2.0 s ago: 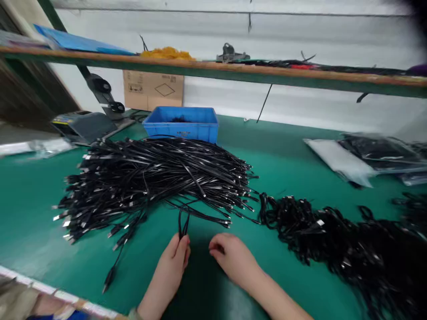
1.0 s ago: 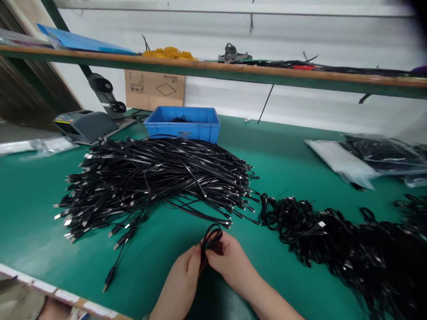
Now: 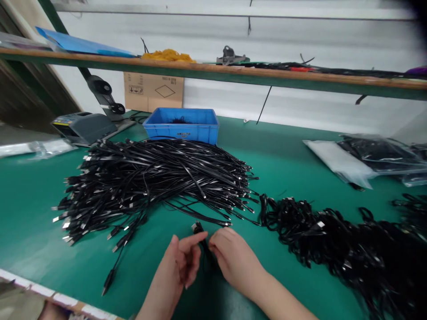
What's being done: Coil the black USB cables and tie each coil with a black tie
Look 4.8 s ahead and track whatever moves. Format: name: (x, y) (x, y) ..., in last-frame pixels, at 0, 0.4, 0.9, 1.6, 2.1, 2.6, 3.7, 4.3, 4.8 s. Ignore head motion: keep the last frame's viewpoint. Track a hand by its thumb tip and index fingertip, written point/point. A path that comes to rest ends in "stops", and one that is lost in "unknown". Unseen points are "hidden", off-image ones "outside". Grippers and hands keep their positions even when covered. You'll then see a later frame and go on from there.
black USB cable: (206, 249) (208, 253) (214, 257) (272, 185) stops
black USB cable: hidden hidden hidden (197, 184) (244, 276) (254, 212) (216, 250) (220, 251) (211, 244)
left hand: (183, 233)/(207, 242) (200, 258)/(212, 238) (212, 261)/(218, 297) (203, 241)/(209, 239) (212, 248)/(202, 256) (155, 242)/(159, 270) (202, 237)/(200, 258) (223, 253)/(222, 271) (217, 243)/(215, 258)
right hand: (215, 248)/(207, 255) (216, 251)/(216, 256) (216, 258)/(221, 250) (197, 188)/(198, 185) (290, 313)/outside (338, 202)/(328, 202) (231, 235)/(222, 247) (227, 227)/(228, 224) (262, 204)/(262, 207)

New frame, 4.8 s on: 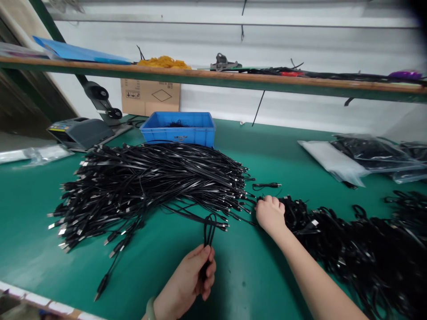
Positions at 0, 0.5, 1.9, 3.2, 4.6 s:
black USB cable: (207, 246) (205, 230) (210, 242) hidden hidden
left hand: (213, 245)/(212, 260) (210, 238)/(208, 247) (202, 248)/(204, 267) (209, 247)/(217, 250) (209, 246)/(216, 255)
right hand: (259, 205)/(259, 208) (208, 233)/(214, 221) (218, 240)/(213, 250) (210, 179)/(210, 175) (231, 232)/(222, 233)

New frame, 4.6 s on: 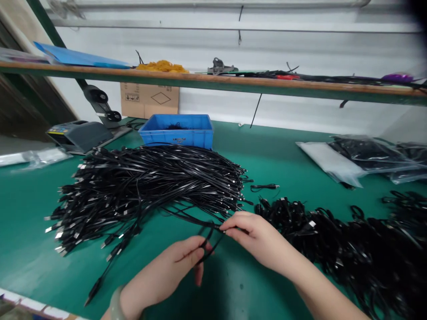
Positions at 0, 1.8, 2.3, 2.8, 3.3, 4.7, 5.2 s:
black USB cable: (210, 242) (205, 230) (206, 257) (202, 245) (200, 267) hidden hidden
black USB cable: hidden hidden hidden hidden hidden (206, 177) (225, 237)
left hand: (206, 247)/(212, 257) (207, 237)/(209, 244) (197, 254)/(199, 278) (186, 243)/(210, 255) (200, 255)/(205, 241) (179, 231)/(185, 219) (214, 238)/(214, 243)
right hand: (228, 233)/(218, 235) (213, 235)/(215, 222) (201, 266)/(197, 264) (208, 248)/(208, 256) (200, 250)/(206, 255) (209, 177)/(207, 180) (239, 241)/(234, 244)

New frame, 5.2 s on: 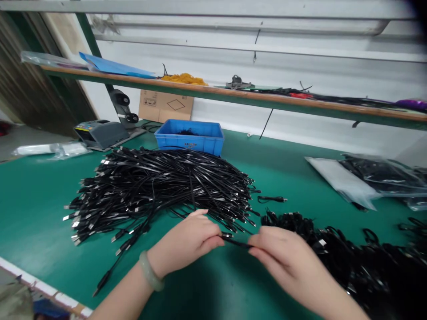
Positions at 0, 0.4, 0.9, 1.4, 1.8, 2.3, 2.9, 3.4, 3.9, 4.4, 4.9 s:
black USB cable: (236, 243) (266, 222) (221, 253) (227, 245) (230, 245) (231, 259) (222, 249) (201, 237) (194, 241) (198, 236) (219, 249)
black twist tie: hidden hidden hidden hidden hidden hidden hidden hidden (219, 237) (212, 241) (210, 244)
left hand: (226, 242)/(225, 248) (195, 244)/(193, 261) (221, 261)/(222, 270) (214, 232)/(214, 247) (212, 235)/(215, 244) (229, 247)/(233, 266) (227, 249)/(225, 267) (207, 238)/(205, 253) (199, 242)/(197, 256) (203, 242)/(202, 256) (211, 254)/(213, 270)
right hand: (250, 248)/(244, 251) (367, 213)/(360, 198) (234, 248)/(227, 236) (244, 230)/(233, 230) (244, 228)/(233, 227) (237, 235)/(239, 231) (266, 206)/(269, 204) (246, 212)/(243, 212) (224, 239)/(220, 243) (216, 246)/(216, 243) (211, 254)/(215, 251)

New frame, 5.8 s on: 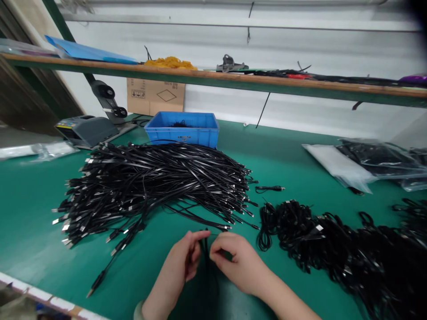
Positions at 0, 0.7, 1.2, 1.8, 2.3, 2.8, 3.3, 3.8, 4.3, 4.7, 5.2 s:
black USB cable: (206, 253) (212, 250) (263, 233) hidden hidden hidden hidden hidden hidden hidden hidden
black USB cable: hidden hidden hidden hidden (280, 258) (241, 263) (212, 268) (205, 262) (213, 261) (187, 241) (209, 243)
black twist tie: hidden hidden (211, 235) (211, 235) (211, 235) (211, 235) (211, 235) (211, 235) (210, 236) (210, 237) (200, 240)
left hand: (191, 232)/(210, 243) (214, 256)/(216, 284) (213, 244)/(221, 246) (207, 237)/(219, 218) (213, 238)/(219, 248) unknown
right hand: (217, 249)/(214, 258) (216, 253)/(216, 257) (271, 226)/(255, 227) (211, 214)/(208, 217) unknown

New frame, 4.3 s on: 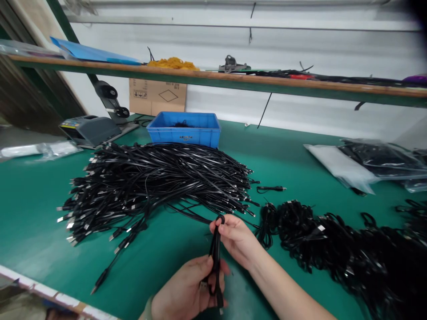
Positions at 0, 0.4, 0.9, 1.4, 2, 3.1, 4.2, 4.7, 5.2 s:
black USB cable: (216, 260) (190, 239) (211, 241) (213, 244) (208, 245) (261, 229) hidden hidden hidden
pile of coiled black cables: (355, 255) (355, 255) (355, 255) (355, 255) (355, 255) (355, 255) outside outside outside
black twist tie: (213, 235) (212, 236) (203, 239) (205, 248) (210, 245) hidden hidden hidden hidden
left hand: (213, 254)/(222, 270) (198, 241)/(195, 259) (205, 253)/(208, 260) (207, 244)/(205, 263) (203, 245)/(209, 263) (226, 220)/(230, 220) (315, 235)/(305, 220) unknown
right hand: (218, 227)/(217, 224) (222, 234)/(218, 237) (200, 243)/(206, 235) (207, 260)/(200, 245) (216, 245)/(212, 252) (269, 223)/(255, 221) (336, 244)/(313, 228) (407, 272)/(378, 252) (397, 271)/(373, 252)

